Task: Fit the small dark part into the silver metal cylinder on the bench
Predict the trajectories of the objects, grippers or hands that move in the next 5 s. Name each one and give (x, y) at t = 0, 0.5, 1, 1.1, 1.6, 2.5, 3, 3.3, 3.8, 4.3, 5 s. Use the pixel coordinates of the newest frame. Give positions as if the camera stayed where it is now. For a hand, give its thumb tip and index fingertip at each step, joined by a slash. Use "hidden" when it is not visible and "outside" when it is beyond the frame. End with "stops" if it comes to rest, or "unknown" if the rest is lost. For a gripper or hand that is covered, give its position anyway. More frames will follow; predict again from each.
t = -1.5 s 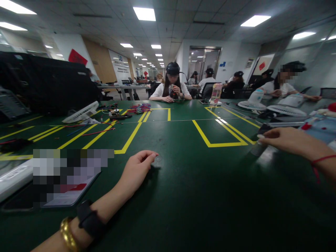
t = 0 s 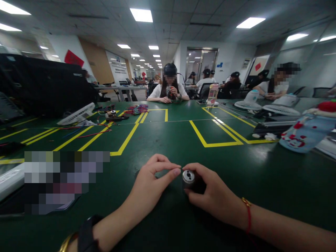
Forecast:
silver metal cylinder: (188, 179) (214, 155) (248, 151) (255, 150) (255, 150) (255, 150) (240, 148) (186, 181) (187, 180) (191, 178) (242, 154)
small dark part: (189, 174) (181, 187) (181, 187) (181, 187) hidden hidden hidden hidden (187, 174) (183, 185) (183, 186)
left hand: (179, 171)/(182, 169) (160, 160)/(164, 160) (152, 153)/(155, 154) (152, 154)/(156, 155) (152, 154)/(155, 155) (153, 155)/(156, 156) (153, 155)/(156, 156) (153, 155)/(156, 156) (185, 172)/(189, 171) (182, 184)/(185, 183) (156, 156)/(158, 159)
right hand: (190, 192)/(184, 172) (214, 160)/(213, 151) (228, 150)/(230, 139) (205, 167)/(200, 154) (242, 135)/(246, 136) (258, 141)/(265, 141) (240, 144)/(246, 141) (194, 186)/(187, 175) (187, 194)/(184, 163) (192, 190)/(189, 175) (232, 149)/(236, 136)

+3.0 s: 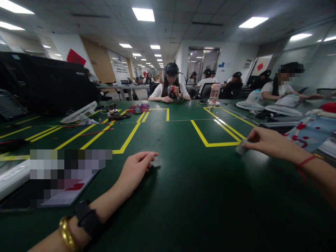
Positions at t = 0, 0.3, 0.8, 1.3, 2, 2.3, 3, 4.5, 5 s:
silver metal cylinder: (242, 148) (188, 179) (189, 178) (193, 176) (244, 154) (256, 149) (256, 149) (256, 149) (239, 144)
small dark part: hidden hidden (189, 173) (185, 184) (185, 185) (183, 184) (258, 141) (259, 141) (232, 154)
left hand: (155, 153)/(158, 155) (155, 153)/(158, 154) (187, 171)/(191, 170) (184, 182)/(186, 182) (158, 155)/(160, 157) (157, 156)/(159, 158) (159, 156)/(160, 159) stops
right hand: (242, 144)/(248, 141) (196, 184)/(189, 174) (189, 192)/(186, 162) (194, 189)/(191, 174) (234, 149)/(238, 136) (189, 182)/(184, 180) (259, 140)/(260, 141) (259, 141)/(265, 142) (240, 141)/(237, 136)

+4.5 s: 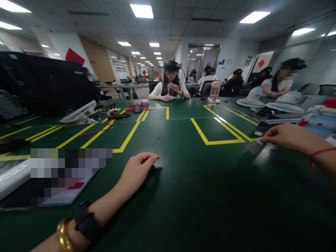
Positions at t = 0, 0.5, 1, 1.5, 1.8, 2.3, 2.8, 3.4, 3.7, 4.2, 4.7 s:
silver metal cylinder: (256, 146) (240, 141) (187, 178) (193, 175) (200, 167) (253, 144) (253, 145) (253, 145) (253, 145) (251, 145) (184, 178)
small dark part: (259, 139) (232, 152) (188, 174) (183, 176) (182, 184) (182, 184) hidden hidden hidden hidden hidden
left hand: (158, 155)/(160, 158) (158, 154)/(160, 158) (166, 158)/(170, 158) (182, 175)/(184, 175) (181, 179)/(182, 175) (155, 152)/(157, 154) (156, 153)/(158, 156) stops
right hand: (259, 138)/(266, 140) (240, 139)/(238, 134) (190, 192)/(185, 157) (193, 186)/(187, 169) (196, 178)/(193, 163) (241, 141)/(248, 135) (205, 159)/(202, 159) (256, 135)/(261, 136) (253, 135)/(261, 137) (250, 140)/(253, 136) (191, 188)/(177, 167)

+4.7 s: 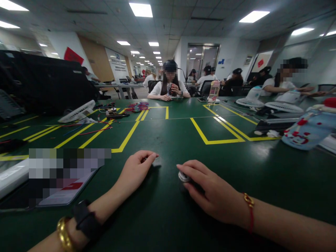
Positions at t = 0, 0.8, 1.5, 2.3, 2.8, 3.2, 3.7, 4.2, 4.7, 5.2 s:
silver metal cylinder: (184, 178) (192, 176) (217, 161) (246, 145) (246, 145) (246, 145) (204, 156) (186, 177) (189, 178) (246, 140)
small dark part: hidden (185, 184) (183, 185) (247, 137) hidden hidden hidden (187, 172) (183, 186) (180, 185)
left hand: (157, 153)/(159, 156) (183, 185)/(185, 184) (153, 152)/(155, 155) (155, 153)/(155, 156) (154, 153)/(156, 156) (154, 153)/(156, 157) (156, 153)/(156, 157) (184, 172)/(187, 168) (182, 186)/(182, 186) (156, 152)/(157, 155)
right hand: (191, 188)/(177, 167) (193, 189)/(188, 172) (225, 145)/(228, 134) (249, 135)/(251, 137) unknown

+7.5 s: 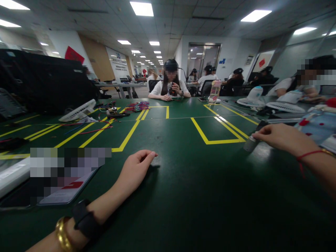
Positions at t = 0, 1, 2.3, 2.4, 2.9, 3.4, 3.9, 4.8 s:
silver metal cylinder: (250, 143) (205, 161) (201, 166) (219, 148) (231, 146) (242, 144) (251, 142) (251, 142)
small dark part: (253, 136) hidden (183, 186) (183, 186) (183, 186) hidden hidden (254, 134)
left hand: (156, 152)/(158, 157) (157, 153)/(158, 157) (174, 169)/(174, 168) (161, 155)/(162, 159) (153, 150)/(156, 155) stops
right hand: (252, 134)/(259, 136) (213, 163)/(209, 153) (201, 173)/(199, 161) (216, 154)/(216, 146) (224, 142)/(227, 129) (236, 131)/(238, 134) (251, 134)/(257, 135) (255, 134)/(260, 134)

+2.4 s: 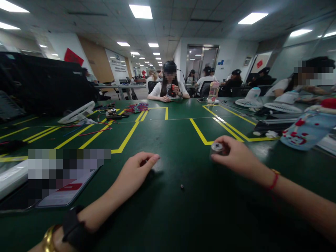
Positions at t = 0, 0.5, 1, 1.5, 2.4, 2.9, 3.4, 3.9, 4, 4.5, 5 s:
silver metal cylinder: (217, 149) (229, 147) (240, 145) (249, 143) (249, 143) (249, 143) (249, 143) (248, 143) (249, 142) (186, 180) (187, 179)
small dark part: (182, 186) (182, 186) hidden hidden (252, 134) (252, 135) (251, 134) hidden hidden hidden (185, 167)
left hand: (160, 156)/(161, 160) (152, 151)/(155, 156) (152, 151)/(155, 157) (152, 151)/(155, 157) (152, 152)/(155, 157) (152, 152)/(155, 157) (152, 152)/(155, 156) (152, 152)/(155, 157) (152, 152)/(155, 157) (154, 152)/(156, 157) (183, 168)/(185, 169)
right hand: (215, 155)/(214, 147) (222, 143)/(226, 130) (234, 132)/(236, 134) (249, 134)/(255, 136) (253, 134)/(258, 134) (253, 134)/(256, 135) (252, 134)/(255, 135) (247, 137)/(255, 137) (246, 140)/(255, 137) (194, 186)/(189, 176) (190, 193)/(185, 170)

